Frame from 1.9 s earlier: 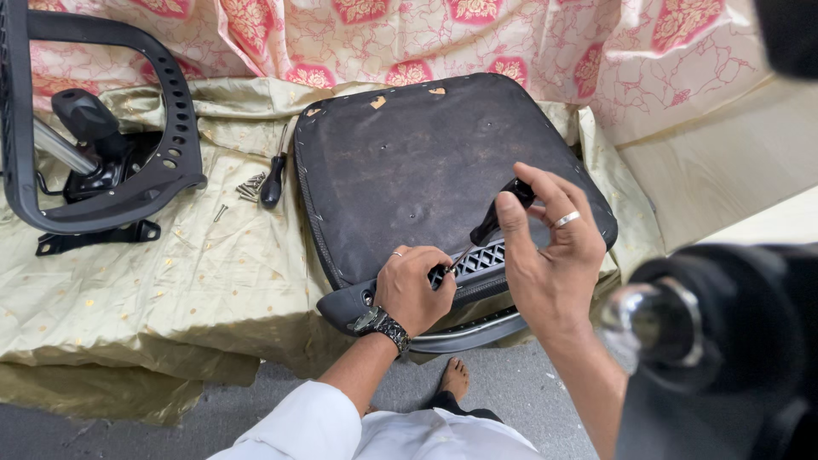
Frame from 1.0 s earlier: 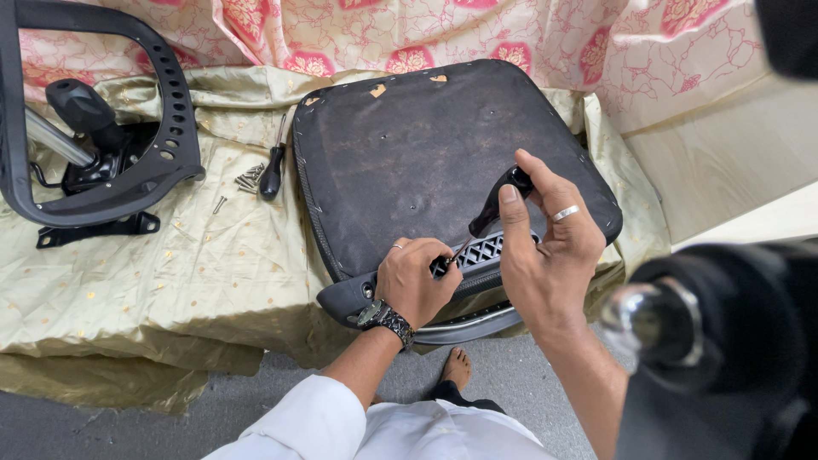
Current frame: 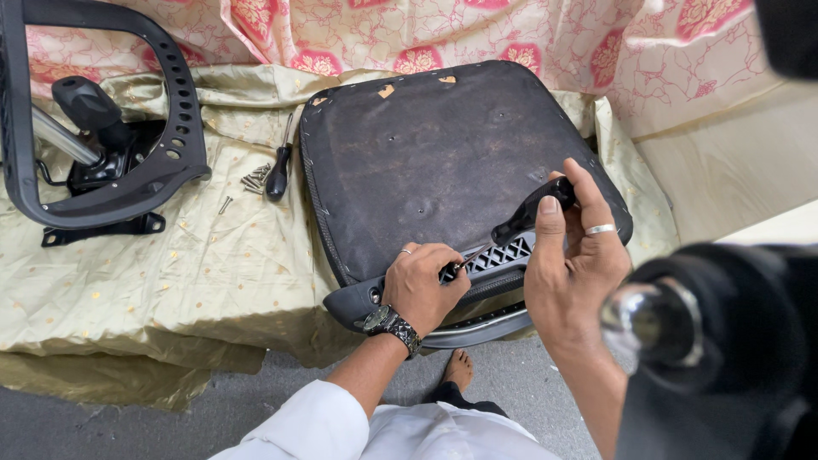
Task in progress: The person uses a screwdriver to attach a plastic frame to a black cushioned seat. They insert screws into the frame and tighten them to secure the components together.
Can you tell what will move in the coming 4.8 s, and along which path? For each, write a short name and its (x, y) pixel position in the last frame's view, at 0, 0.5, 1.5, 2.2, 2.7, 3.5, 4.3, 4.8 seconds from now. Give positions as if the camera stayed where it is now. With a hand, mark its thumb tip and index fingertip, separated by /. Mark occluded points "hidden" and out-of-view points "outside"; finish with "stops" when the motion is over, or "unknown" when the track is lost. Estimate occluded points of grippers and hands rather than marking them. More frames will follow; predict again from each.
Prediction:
black-handled screwdriver: (514, 227) (514, 224) (514, 230) (519, 236) (513, 231) (519, 238) (511, 237) (497, 231)
right hand: (543, 205)/(567, 171) (528, 205)/(562, 169) (530, 208)/(563, 170) (544, 220)/(580, 180) (531, 206)/(554, 175) (541, 212)/(570, 180) (522, 217)/(558, 174) (517, 218)/(534, 176)

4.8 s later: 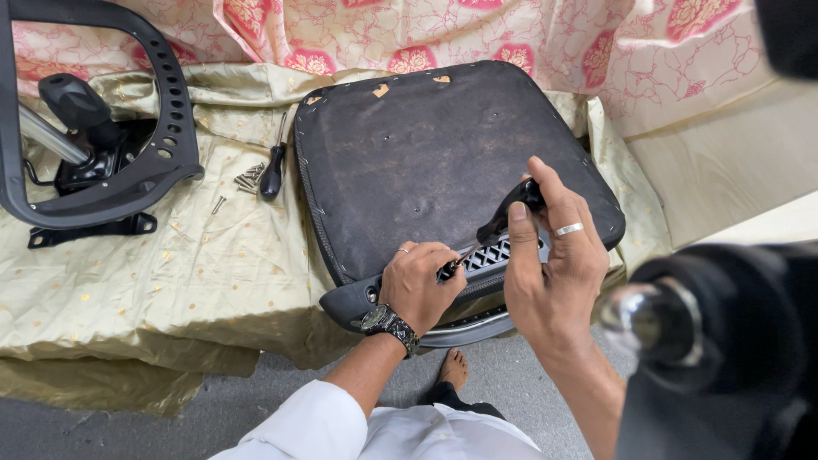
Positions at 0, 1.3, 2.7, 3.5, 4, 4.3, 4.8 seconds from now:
black-handled screwdriver: (496, 225) (487, 226) (505, 217) (572, 192) (511, 238) (480, 239) (451, 247)
silver screw: (456, 264) (451, 265) (470, 264) (460, 262) (404, 228) (266, 208) (251, 206)
left hand: (459, 269)/(453, 260) (457, 269)/(454, 260) (464, 273)/(457, 264) (470, 259)/(454, 259) (400, 212)/(402, 214) (274, 212)/(269, 203) (233, 203)/(229, 212)
right hand: (516, 212)/(532, 171) (492, 201)/(512, 167) (514, 192)/(537, 154) (615, 151)/(636, 129) (528, 186)/(519, 180) (480, 187)/(477, 182) (442, 195)/(442, 191)

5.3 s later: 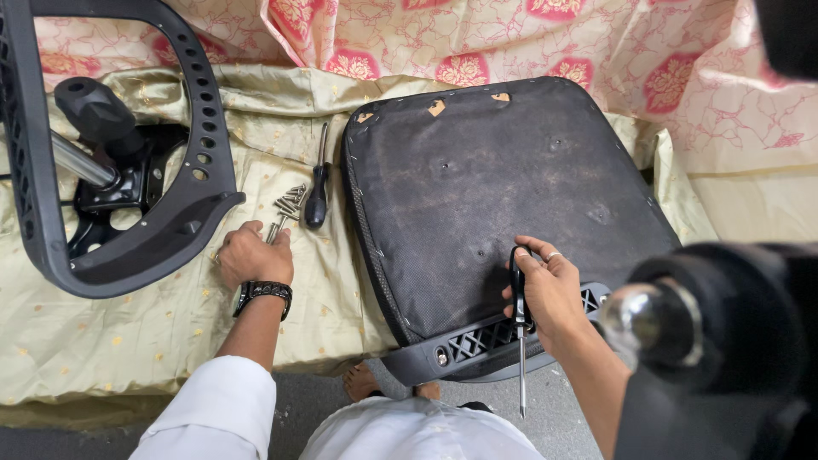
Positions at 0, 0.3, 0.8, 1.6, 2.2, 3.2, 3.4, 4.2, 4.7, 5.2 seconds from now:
black-handled screwdriver: (519, 310) (525, 315) (530, 312) (587, 251) (581, 259) (491, 356) (477, 380) (456, 416) (466, 396) (481, 403)
silver screw: (442, 356) (442, 356) (442, 356) (442, 356) (442, 356) (431, 367) (429, 373) (427, 388) stops
left hand: (285, 237)/(260, 229) (279, 226)/(271, 231) (288, 213)/(276, 200) (534, 295)/(524, 296) (429, 329)/(435, 298) (441, 394)/(421, 343) stops
right hand: (519, 251)/(515, 241) (526, 256)/(522, 244) (537, 256)/(534, 244) (606, 229)/(638, 207) (579, 259)/(661, 172) (481, 368)/(532, 302) (455, 383)/(504, 340) (436, 420)/(460, 396) (465, 397)/(475, 353) (483, 392)/(494, 350)

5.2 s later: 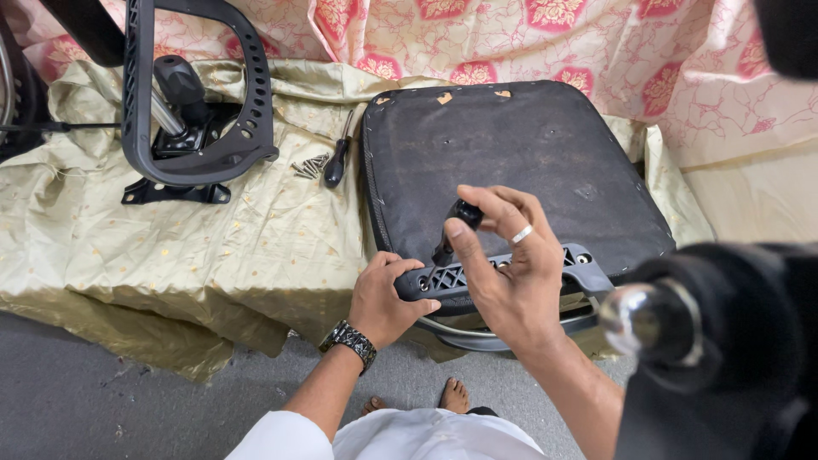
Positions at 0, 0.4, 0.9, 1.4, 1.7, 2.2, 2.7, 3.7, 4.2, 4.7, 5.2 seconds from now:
right hand: (453, 229)/(463, 194) (450, 232)/(467, 198) (456, 234)/(462, 195) (451, 233)/(462, 200) (467, 231)/(471, 195) (450, 236)/(465, 198) (470, 234)/(476, 193) (468, 227)/(472, 190) (448, 231)/(468, 193) (468, 228)/(473, 191) (460, 225)/(473, 190)

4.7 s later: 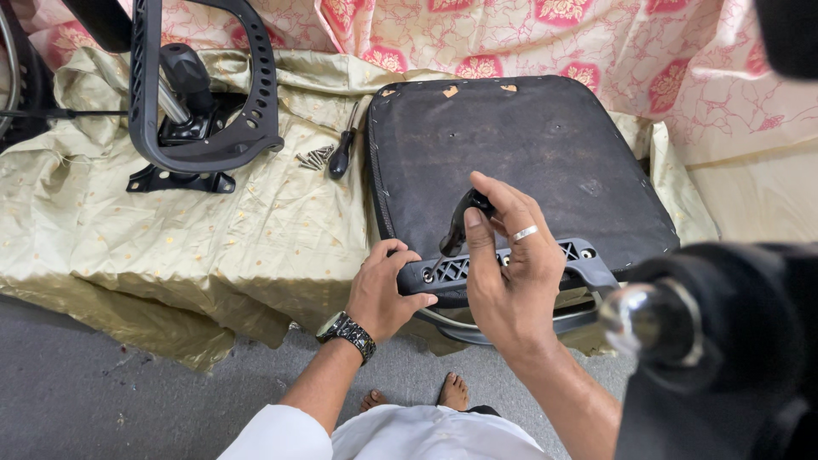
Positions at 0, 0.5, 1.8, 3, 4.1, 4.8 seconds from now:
left hand: (431, 301)/(417, 261) (431, 301)/(417, 259) (434, 279)/(425, 272) (431, 280)/(425, 271) (427, 281)/(425, 271) (424, 282)/(424, 273)
right hand: (469, 216)/(475, 179) (461, 213)/(475, 178) (471, 216)/(469, 183) (480, 210)/(483, 174) (463, 220)/(478, 176) (450, 226)/(465, 184)

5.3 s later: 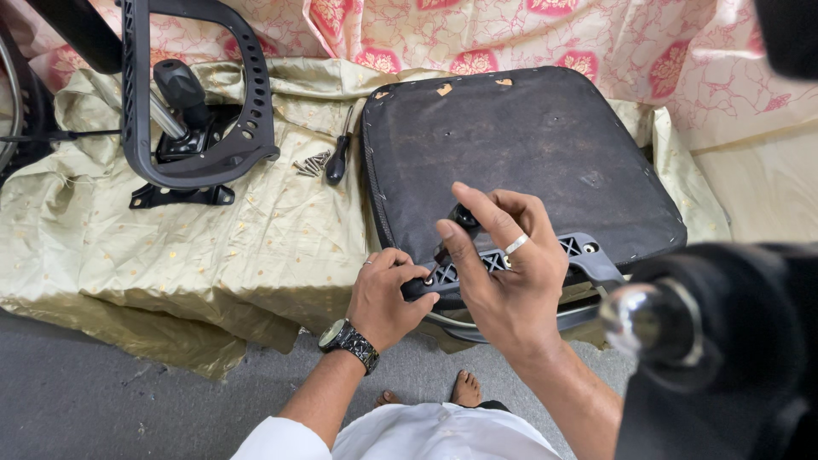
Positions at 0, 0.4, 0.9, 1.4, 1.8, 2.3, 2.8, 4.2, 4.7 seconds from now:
right hand: (443, 228)/(460, 184) (450, 224)/(464, 182) (471, 217)/(474, 177) (456, 223)/(472, 180) (453, 227)/(472, 184) (481, 220)/(482, 176) (441, 236)/(458, 190) (455, 231)/(474, 188) (451, 229)/(475, 186)

